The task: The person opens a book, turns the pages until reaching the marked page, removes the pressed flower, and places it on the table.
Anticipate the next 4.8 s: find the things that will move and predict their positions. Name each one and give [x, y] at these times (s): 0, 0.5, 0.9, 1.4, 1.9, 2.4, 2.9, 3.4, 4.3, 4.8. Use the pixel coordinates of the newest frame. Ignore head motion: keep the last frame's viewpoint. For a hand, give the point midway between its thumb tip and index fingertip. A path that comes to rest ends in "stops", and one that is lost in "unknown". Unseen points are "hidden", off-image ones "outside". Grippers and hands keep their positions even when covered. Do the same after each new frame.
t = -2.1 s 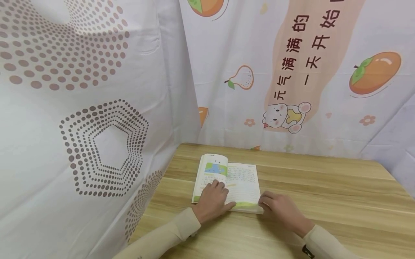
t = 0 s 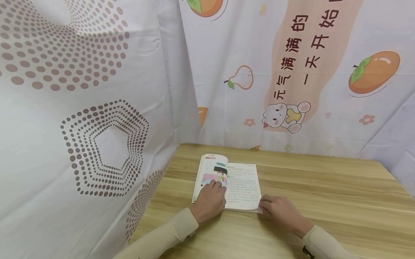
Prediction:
left hand: [220, 197] [228, 205] [229, 204] [225, 184] [218, 185] [216, 192] [221, 198] [232, 206] [223, 184] [219, 188]
right hand: [261, 211] [259, 205] [255, 200] [256, 198] [261, 211] [262, 211] [261, 209] [259, 204] [260, 204] [259, 212]

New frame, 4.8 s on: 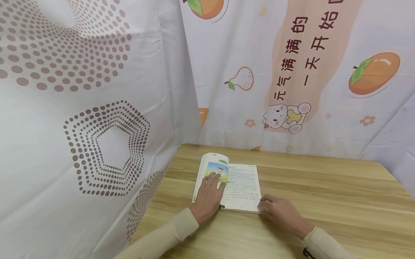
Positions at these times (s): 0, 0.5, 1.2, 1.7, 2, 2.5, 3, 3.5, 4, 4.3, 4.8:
left hand: [219, 189] [219, 194] [230, 205] [227, 201] [227, 188] [221, 186] [216, 194] [220, 198] [229, 205] [227, 198] [224, 181]
right hand: [259, 213] [259, 211] [260, 207] [256, 198] [259, 200] [260, 212] [260, 212] [261, 209] [258, 204] [253, 195] [259, 203]

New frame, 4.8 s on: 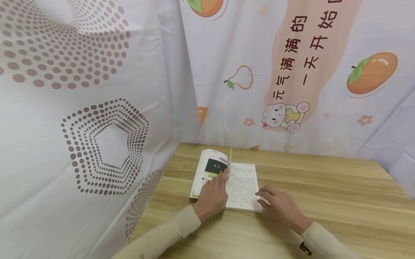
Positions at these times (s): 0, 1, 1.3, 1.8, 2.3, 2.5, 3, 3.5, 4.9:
left hand: [223, 180] [216, 196] [218, 197] [229, 203] [225, 187] [224, 184] [218, 184] [214, 195] [224, 198]
right hand: [258, 201] [258, 209] [259, 209] [256, 202] [255, 193] [258, 198] [259, 207] [258, 211] [252, 196]

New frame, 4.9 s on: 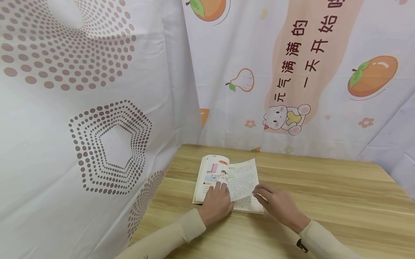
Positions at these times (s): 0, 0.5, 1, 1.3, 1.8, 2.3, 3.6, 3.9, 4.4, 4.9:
left hand: [226, 199] [225, 185] [222, 183] [217, 191] [219, 198] [226, 201] [222, 189] [218, 191] [218, 197] [219, 199]
right hand: [253, 197] [260, 199] [259, 212] [259, 213] [259, 209] [259, 206] [258, 202] [259, 211] stops

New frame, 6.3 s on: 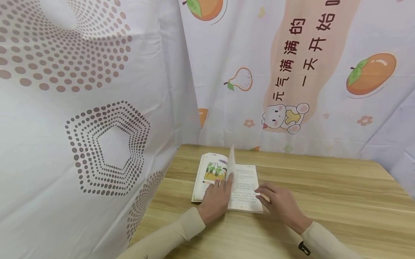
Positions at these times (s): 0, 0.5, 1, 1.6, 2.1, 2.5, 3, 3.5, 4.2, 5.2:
left hand: [228, 185] [222, 187] [216, 195] [219, 196] [229, 204] [228, 199] [226, 184] [221, 190] [219, 195] [230, 201]
right hand: [257, 198] [258, 207] [257, 213] [258, 210] [257, 206] [253, 199] [255, 200] [256, 209] [257, 210] [254, 201]

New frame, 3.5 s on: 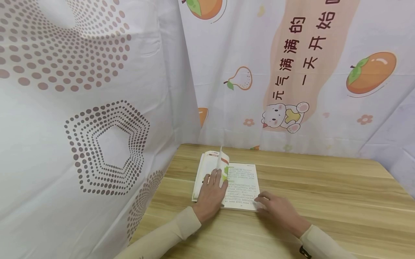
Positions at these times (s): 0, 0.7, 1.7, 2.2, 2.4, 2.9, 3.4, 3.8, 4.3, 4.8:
left hand: [221, 189] [219, 195] [230, 200] [227, 183] [224, 185] [220, 194] [219, 195] [221, 197] [231, 201] [228, 187]
right hand: [256, 208] [257, 209] [254, 200] [257, 198] [256, 203] [256, 212] [257, 209] [257, 207] [255, 202] [255, 197]

